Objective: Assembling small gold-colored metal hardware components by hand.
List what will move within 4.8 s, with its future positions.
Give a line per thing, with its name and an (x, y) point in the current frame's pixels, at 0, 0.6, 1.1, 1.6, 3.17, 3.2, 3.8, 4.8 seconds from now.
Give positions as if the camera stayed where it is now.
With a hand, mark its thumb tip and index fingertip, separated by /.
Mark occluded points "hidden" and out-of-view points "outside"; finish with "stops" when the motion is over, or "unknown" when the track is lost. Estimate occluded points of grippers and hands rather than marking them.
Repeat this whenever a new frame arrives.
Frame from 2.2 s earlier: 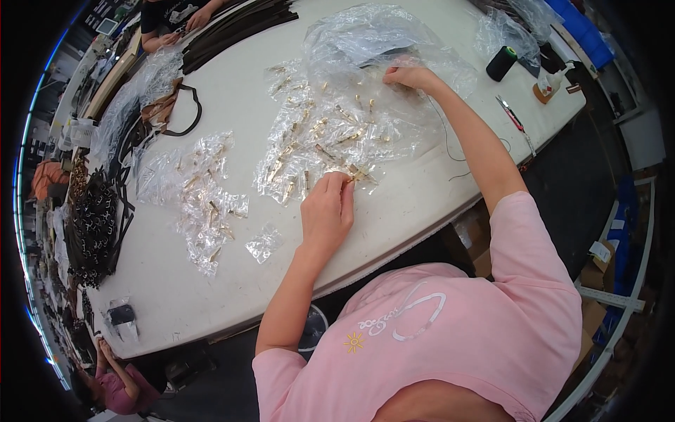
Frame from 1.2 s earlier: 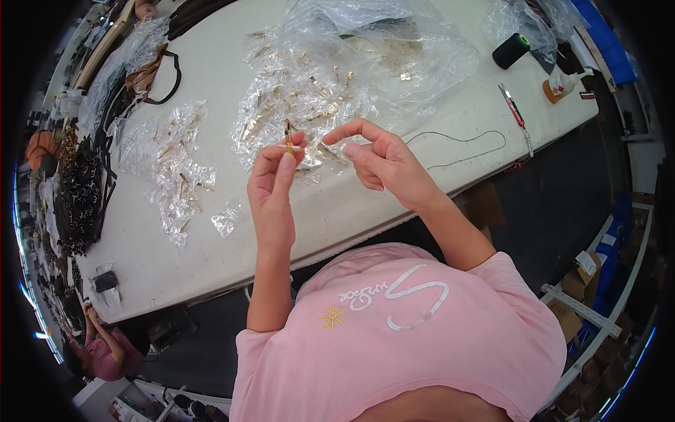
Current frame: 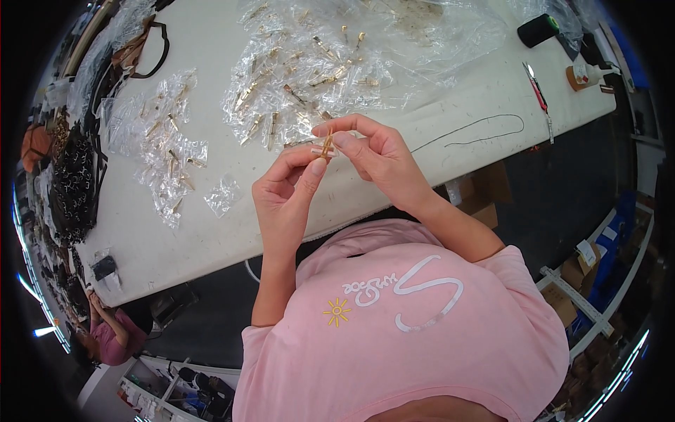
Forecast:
gold metal hardware piece: (327, 147) (331, 157) (332, 156) (334, 159) (312, 169) (312, 169) (318, 165) (318, 171)
left hand: (316, 160)/(319, 151) (319, 175)/(320, 167) (327, 168)/(323, 150) (328, 171)/(322, 158) (299, 180)/(297, 175) (300, 181)/(298, 176) (303, 177)/(300, 174) (319, 175)/(315, 167)
right hand: (338, 136)/(320, 133) (346, 135)/(337, 137) (345, 141)/(336, 141) (347, 148)/(336, 150) (340, 173)/(333, 165) (340, 174)/(333, 166) (340, 170)/(329, 162) (330, 172)/(324, 162)

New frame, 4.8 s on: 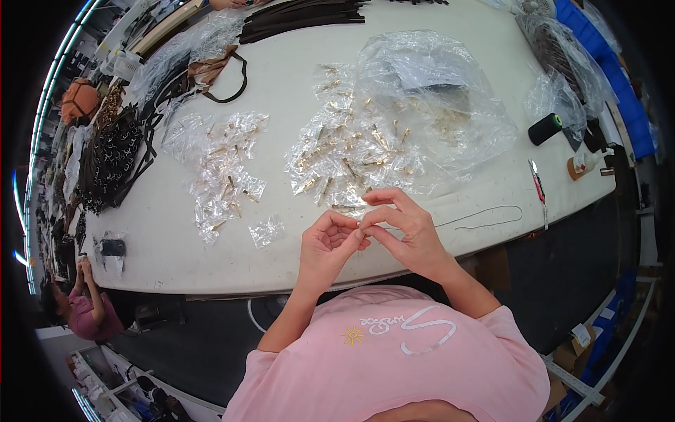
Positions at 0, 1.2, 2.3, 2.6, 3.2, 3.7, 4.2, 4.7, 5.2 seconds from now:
gold metal hardware piece: (360, 228) hidden (364, 236) (319, 205) (231, 180) (283, 186) (334, 193) (344, 199) (349, 198)
length of black thread: (494, 208) (499, 205) (490, 212) (383, 215) (401, 199) (410, 215) (355, 221) (360, 215) (366, 232)
left hand: (360, 231)/(358, 225) (358, 239)/(355, 234) (357, 240)/(354, 236) (312, 213)/(310, 205) (229, 198)/(231, 188) (275, 202)/(272, 193) (326, 204)/(320, 196) (336, 208)/(331, 200) (341, 206)/(333, 196)
right hand: (371, 230)/(369, 221) (365, 241)/(366, 237) (381, 214)/(377, 208) (454, 211)/(447, 206) (565, 208)/(561, 197) (532, 191)/(530, 180) (365, 225)/(373, 209) (366, 218)/(372, 209) (367, 212)/(373, 207)

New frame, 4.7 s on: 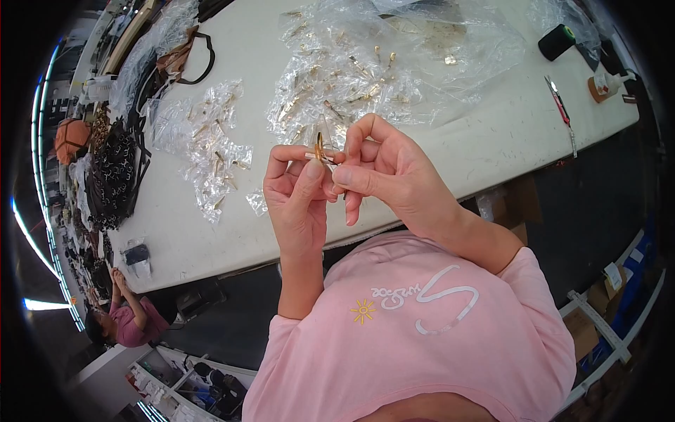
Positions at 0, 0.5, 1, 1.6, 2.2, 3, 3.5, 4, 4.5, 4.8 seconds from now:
gold metal hardware piece: (320, 150) (326, 148) (343, 148) (330, 159) (336, 162) (342, 168) (328, 161) (297, 162) (284, 172) (286, 172)
length of black thread: (333, 168) (346, 186) (359, 186) (361, 183) (353, 189) (368, 194) (367, 160) (434, 124) (460, 141) (462, 142)
left hand: (311, 163)/(304, 155) (318, 159)/(307, 150) (336, 164)/(324, 154) (315, 165)/(323, 158) (323, 171)/(330, 164) (331, 174)/(334, 168) (317, 169)/(316, 160) (289, 173)/(286, 165) (276, 182)/(273, 176) (278, 182)/(276, 176)
right hand: (340, 171)/(350, 157) (344, 162)/(352, 153) (357, 156)/(366, 143) (361, 160)/(352, 154) (366, 164)/(363, 159) (368, 167)/(363, 165) (397, 142)/(397, 141) (581, 107)/(575, 107) (621, 138)/(618, 132) (627, 143)/(623, 137)

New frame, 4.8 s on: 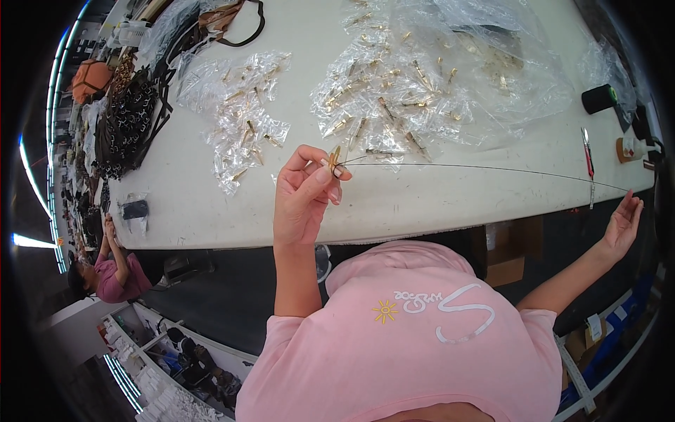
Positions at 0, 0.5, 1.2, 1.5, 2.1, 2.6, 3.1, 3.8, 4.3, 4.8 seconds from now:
gold metal hardware piece: (333, 160) (340, 151) (371, 146) (369, 155) (349, 175) (331, 169) (311, 170) (327, 188) (334, 192) (339, 193)
length of black thread: (488, 168) (480, 160) (465, 163) (432, 166) (397, 171) (447, 179) (438, 190) (364, 197) stops
left hand: (323, 169)/(321, 162) (334, 159)/(331, 149) (362, 157)/(359, 148) (358, 165)/(362, 155) (341, 180)/(347, 172) (327, 176)/(334, 168) (314, 189)/(315, 170) (323, 198)/(330, 184) (327, 198)/(336, 183) (335, 197)/(337, 181)
right hand: (639, 207)/(637, 201) (623, 174)/(619, 162) (429, 193)/(429, 182) (471, 159)/(460, 147) (411, 196)/(413, 185) (394, 224)/(398, 218) (404, 246)/(408, 239) (395, 203)/(395, 186) (390, 212)/(402, 196) (389, 202)/(398, 191)

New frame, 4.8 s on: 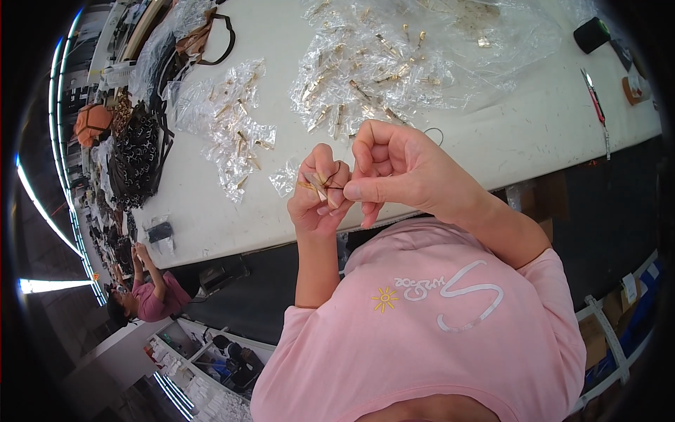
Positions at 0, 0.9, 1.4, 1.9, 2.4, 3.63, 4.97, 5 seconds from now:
gold metal hardware piece: (314, 187) (296, 175) (276, 175) (265, 175) (282, 190) (293, 195) (363, 167) (364, 167)
length of black thread: (335, 188) (380, 130) (464, 146) (456, 162) (365, 165) (434, 123) (394, 169) (394, 168)
left hand: (309, 192)/(312, 175) (294, 189)/(301, 176) (276, 192)/(283, 174) (268, 191)/(272, 178) (286, 190)/(293, 183) (291, 197)/(304, 181) (349, 176)/(340, 167) (351, 175)/(342, 166)
right hand: (352, 189)/(365, 175) (479, 70)/(463, 65) (640, 130)/(639, 133) (648, 152)/(644, 159) (395, 146)/(387, 138) (335, 188)/(324, 182) (371, 151)/(354, 146) (372, 150)/(355, 145)

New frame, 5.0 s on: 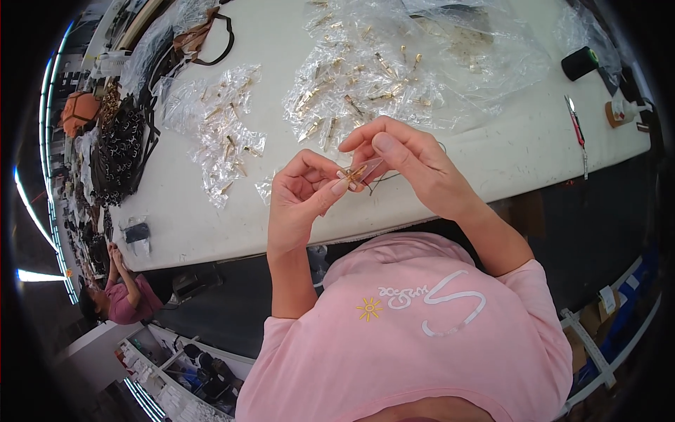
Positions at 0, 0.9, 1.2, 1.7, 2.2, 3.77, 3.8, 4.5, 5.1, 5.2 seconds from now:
gold metal hardware piece: (355, 175) (334, 157) (304, 153) (254, 142) (269, 131) (340, 148) (341, 149) (345, 147) (340, 154) (344, 158)
length of black thread: (385, 178) (407, 133) (443, 129) (434, 141) (397, 151) (351, 161) (352, 162) (353, 155) (382, 159) (377, 172)
left hand: (343, 182)/(335, 173) (329, 164)/(323, 162) (297, 157)/(293, 156) (255, 156)/(247, 152) (265, 146)/(264, 139) (327, 163)/(314, 152) (327, 164)/(314, 152) (333, 162)/(322, 150) (331, 161)/(327, 155) (331, 164)/(332, 158)
right hand: (367, 159)/(351, 153) (533, 75)/(520, 64) (614, 121)/(608, 114) (640, 182)/(637, 174) (516, 111)/(515, 100) (358, 179)/(377, 161) (359, 180)/(377, 161) (357, 169)/(379, 154) (376, 136)/(376, 118) (371, 141)/(365, 128)

